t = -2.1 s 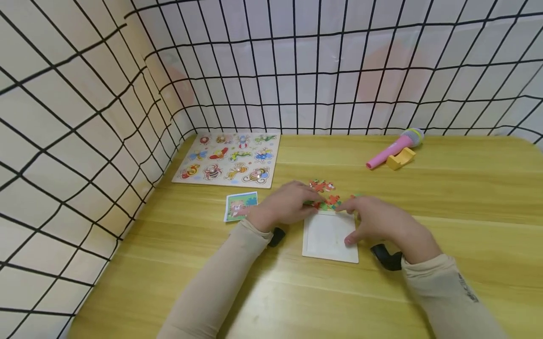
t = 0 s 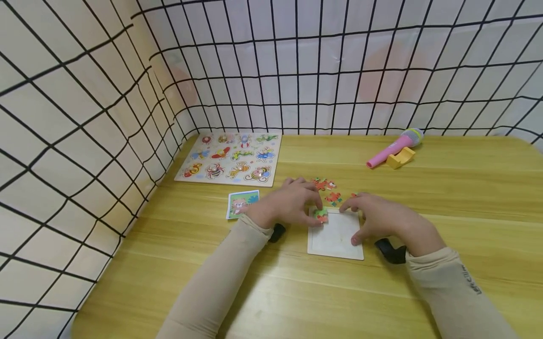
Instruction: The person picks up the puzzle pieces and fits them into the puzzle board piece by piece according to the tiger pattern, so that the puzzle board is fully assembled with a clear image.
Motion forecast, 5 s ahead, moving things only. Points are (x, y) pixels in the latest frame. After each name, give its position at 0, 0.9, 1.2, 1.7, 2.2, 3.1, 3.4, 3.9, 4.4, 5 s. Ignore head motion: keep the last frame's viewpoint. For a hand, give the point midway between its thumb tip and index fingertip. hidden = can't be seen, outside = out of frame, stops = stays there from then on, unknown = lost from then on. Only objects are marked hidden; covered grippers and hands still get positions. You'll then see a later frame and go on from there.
green puzzle piece with orange patch: hidden hidden hidden (371, 202) (368, 199) (365, 198) (365, 197) (361, 196) (357, 192) (357, 192)
left hand: (324, 218) (325, 220) (322, 221) (319, 219) (320, 218) (321, 216) (321, 216) (313, 203) (300, 198) (301, 193)
right hand: (347, 227) (349, 227) (349, 227) (364, 214) (374, 213) (377, 218) (378, 216) (365, 214) (351, 224) (351, 224)

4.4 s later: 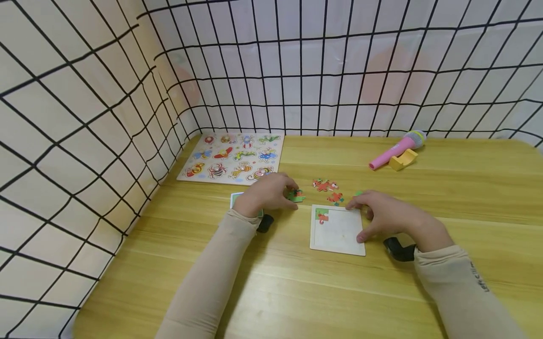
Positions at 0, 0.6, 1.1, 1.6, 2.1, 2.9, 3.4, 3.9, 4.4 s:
light green edge puzzle piece: (296, 199) (301, 196) (301, 198) (298, 196) (308, 191) (334, 214) (337, 216) stops
left hand: (302, 199) (303, 194) (303, 194) (302, 195) (312, 192) (337, 215) stops

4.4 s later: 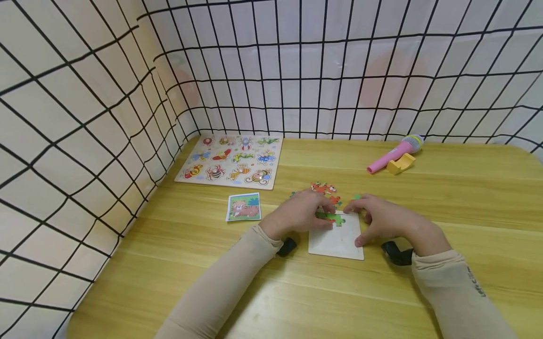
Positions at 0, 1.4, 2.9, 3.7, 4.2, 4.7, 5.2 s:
green leafy corner puzzle piece: (294, 194) (294, 194) (295, 198) (298, 199) (294, 198) (297, 193) (310, 199)
left hand: (337, 220) (334, 221) (301, 200) (301, 201) (305, 203) (304, 198) (321, 203)

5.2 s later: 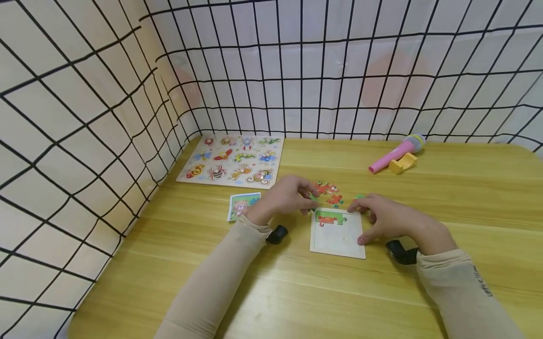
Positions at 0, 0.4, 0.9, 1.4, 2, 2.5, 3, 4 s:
green leafy corner puzzle piece: (311, 199) (326, 210) (338, 221) (340, 222) (343, 222) (346, 223) stops
left hand: (323, 203) (332, 214) (343, 225) stops

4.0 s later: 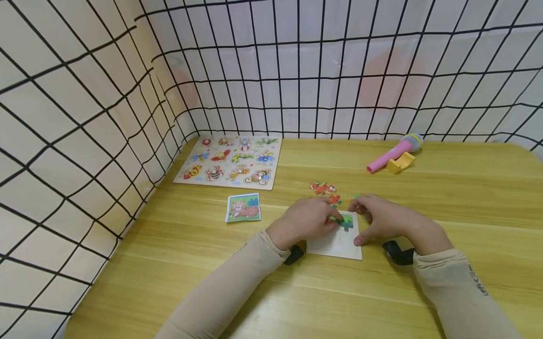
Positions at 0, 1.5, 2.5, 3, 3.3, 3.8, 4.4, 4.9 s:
orange tiger body puzzle piece: (334, 200) (333, 201) (320, 198) (314, 199) (312, 199) (310, 199) (309, 197) (316, 202)
left hand: (342, 223) (331, 205) (318, 202) (312, 204) (312, 201) (310, 200) (316, 199) (322, 205)

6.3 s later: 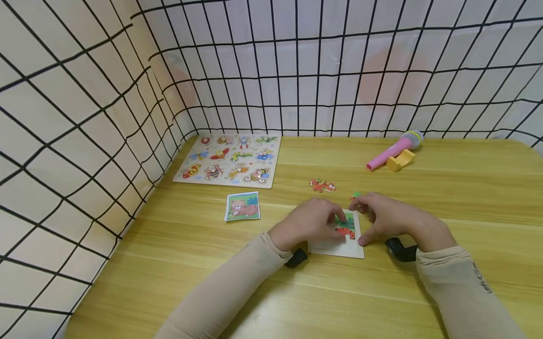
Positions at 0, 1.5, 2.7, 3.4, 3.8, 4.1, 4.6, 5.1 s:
orange and white tiger face puzzle piece: (329, 186) (329, 186) (329, 190) (334, 188) (329, 186) (324, 214) (321, 226) (323, 228)
left hand: (347, 231) (337, 211) (330, 188) (335, 189) (332, 190) (324, 215) (321, 228) (325, 232)

